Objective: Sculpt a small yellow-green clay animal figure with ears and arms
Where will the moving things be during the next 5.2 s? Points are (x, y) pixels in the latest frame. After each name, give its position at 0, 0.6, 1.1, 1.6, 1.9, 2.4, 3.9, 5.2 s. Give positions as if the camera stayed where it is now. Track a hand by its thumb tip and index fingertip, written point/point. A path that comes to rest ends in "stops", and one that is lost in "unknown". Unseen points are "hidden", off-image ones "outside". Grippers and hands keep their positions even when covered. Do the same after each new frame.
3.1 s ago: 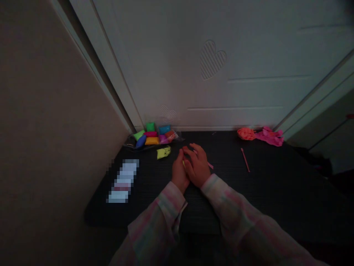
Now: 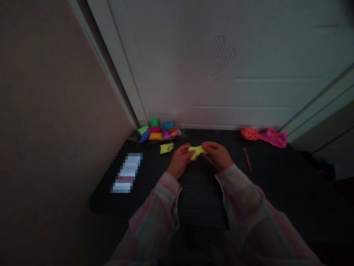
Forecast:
yellow-green clay lump: (196, 151) (196, 148) (193, 149) (198, 147) (203, 142) (196, 150) (194, 151) (180, 159)
left hand: (196, 152)/(192, 149) (187, 145)/(191, 143) (196, 152)/(193, 145) (194, 152)/(192, 147) (188, 147)/(187, 144) (192, 150)/(194, 146) (196, 153)/(193, 144) (176, 145)/(179, 153)
right hand: (202, 146)/(202, 145) (205, 145)/(204, 141) (196, 151)/(195, 147) (204, 145)/(206, 142) (218, 137)/(221, 136) (200, 148)/(204, 146) (199, 148)/(202, 147) (183, 165)/(179, 157)

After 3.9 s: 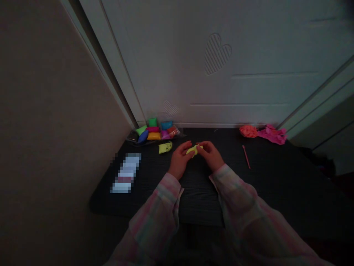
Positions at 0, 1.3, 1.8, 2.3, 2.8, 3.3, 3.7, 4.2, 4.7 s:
yellow-green clay lump: (192, 150) (178, 159) (178, 164) (183, 156) (185, 158) (188, 160) (187, 160) (181, 157) (177, 146)
pink plastic sculpting knife: (205, 155) (205, 155) (202, 148) (216, 149) stops
left hand: (195, 152)/(191, 143) (174, 145)/(178, 153) (173, 145)/(172, 158) (181, 146)/(184, 143) (194, 153)/(200, 150) (184, 147)/(189, 148) (189, 147)/(188, 153) (180, 143)/(185, 152) (174, 142)/(179, 141)
right hand: (197, 148)/(200, 146) (181, 164)/(178, 156) (204, 150)/(203, 150) (198, 150)/(198, 141) (186, 157)/(180, 148) (191, 151)/(188, 143) (192, 154)/(188, 145) (198, 151)/(194, 144) (200, 149)/(196, 142)

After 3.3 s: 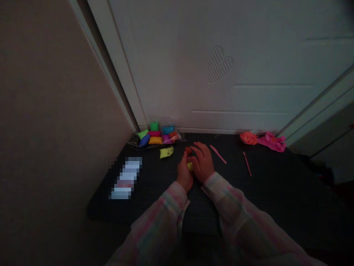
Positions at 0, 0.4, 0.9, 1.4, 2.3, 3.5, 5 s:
yellow-green clay lump: (190, 166) (189, 165) (183, 162) (179, 151) (182, 155) (191, 155) (184, 163)
left hand: (186, 152)/(191, 153) (191, 152)/(190, 158) (183, 148)/(187, 157) (176, 147)/(181, 146) (187, 158)/(183, 145) (189, 154)/(191, 149) (179, 145)/(188, 156)
right hand: (193, 156)/(190, 148) (195, 160)/(191, 151) (200, 157)/(196, 149) (203, 155)/(198, 148) (204, 152)/(200, 146) (189, 158)/(190, 154) (185, 166)/(185, 163)

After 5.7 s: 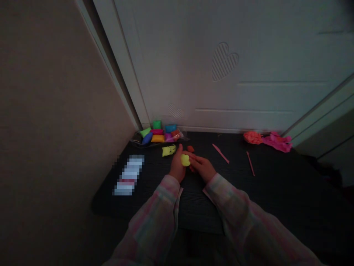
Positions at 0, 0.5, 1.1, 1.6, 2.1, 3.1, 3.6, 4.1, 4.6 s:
yellow-green clay lump: (185, 160) (186, 158) (188, 158) (193, 155) (194, 157) (201, 164) (202, 163) (202, 160) (200, 162)
left hand: (180, 144)/(192, 158) (178, 144)/(183, 157) (182, 144)/(188, 156) (196, 153)/(195, 154) (197, 155)/(196, 154) (200, 158)/(203, 158) (202, 159)/(202, 159) (201, 158)/(201, 157) (202, 162)/(205, 154)
right hand: (188, 159)/(189, 165) (188, 163)/(190, 161) (190, 160)/(190, 157) (196, 154)/(196, 154) (196, 155)/(196, 154) (201, 159)/(199, 159) (201, 159)/(201, 159) (204, 152)/(203, 155) (204, 157)/(200, 155)

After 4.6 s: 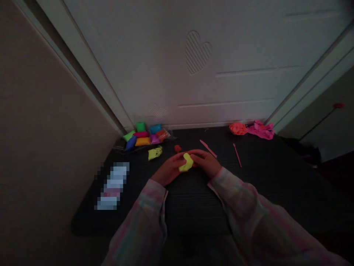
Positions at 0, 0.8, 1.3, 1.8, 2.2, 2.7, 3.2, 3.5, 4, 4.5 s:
yellow-green clay lump: (186, 163) (184, 169) (182, 166) (185, 165) (175, 163) (181, 164) (184, 167) (165, 158) (176, 164) (163, 161)
left hand: (188, 162)/(190, 153) (191, 169)/(193, 163) (185, 162)/(187, 162) (190, 165)/(187, 161) (179, 157)/(180, 153) (181, 157)/(182, 155) (184, 155)/(183, 158) (152, 148)/(154, 150) (178, 152)/(178, 156) (162, 148)/(163, 152)
right hand: (190, 157)/(186, 154) (186, 174)/(181, 167) (189, 165)/(187, 163) (188, 166)/(187, 165) (212, 142)/(213, 137) (182, 167)/(181, 161) (184, 167)/(182, 166) (192, 157)/(194, 156) (181, 166)/(179, 165) (196, 151)/(200, 157)

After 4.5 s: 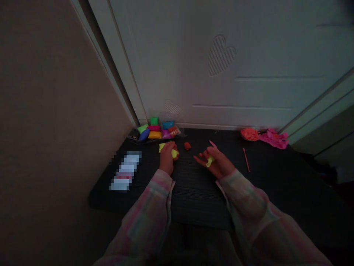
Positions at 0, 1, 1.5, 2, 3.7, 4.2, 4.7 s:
yellow-green clay lump: (174, 154) (163, 170) stops
small yellow-green clay piece: (210, 161) (213, 168) (207, 187) (201, 207) hidden hidden (205, 220)
left hand: (174, 142)/(174, 146) (180, 152)/(184, 145) (190, 173)/(205, 163) (189, 180)/(206, 179) (182, 183)/(197, 166) (177, 183)/(194, 166) (175, 187)/(193, 162)
right hand: (207, 149)/(210, 155) (208, 155)/(207, 142) (193, 187)/(194, 157) (229, 213)/(199, 178) outside/(178, 208) (195, 245)/(193, 187) (242, 214)/(219, 164)

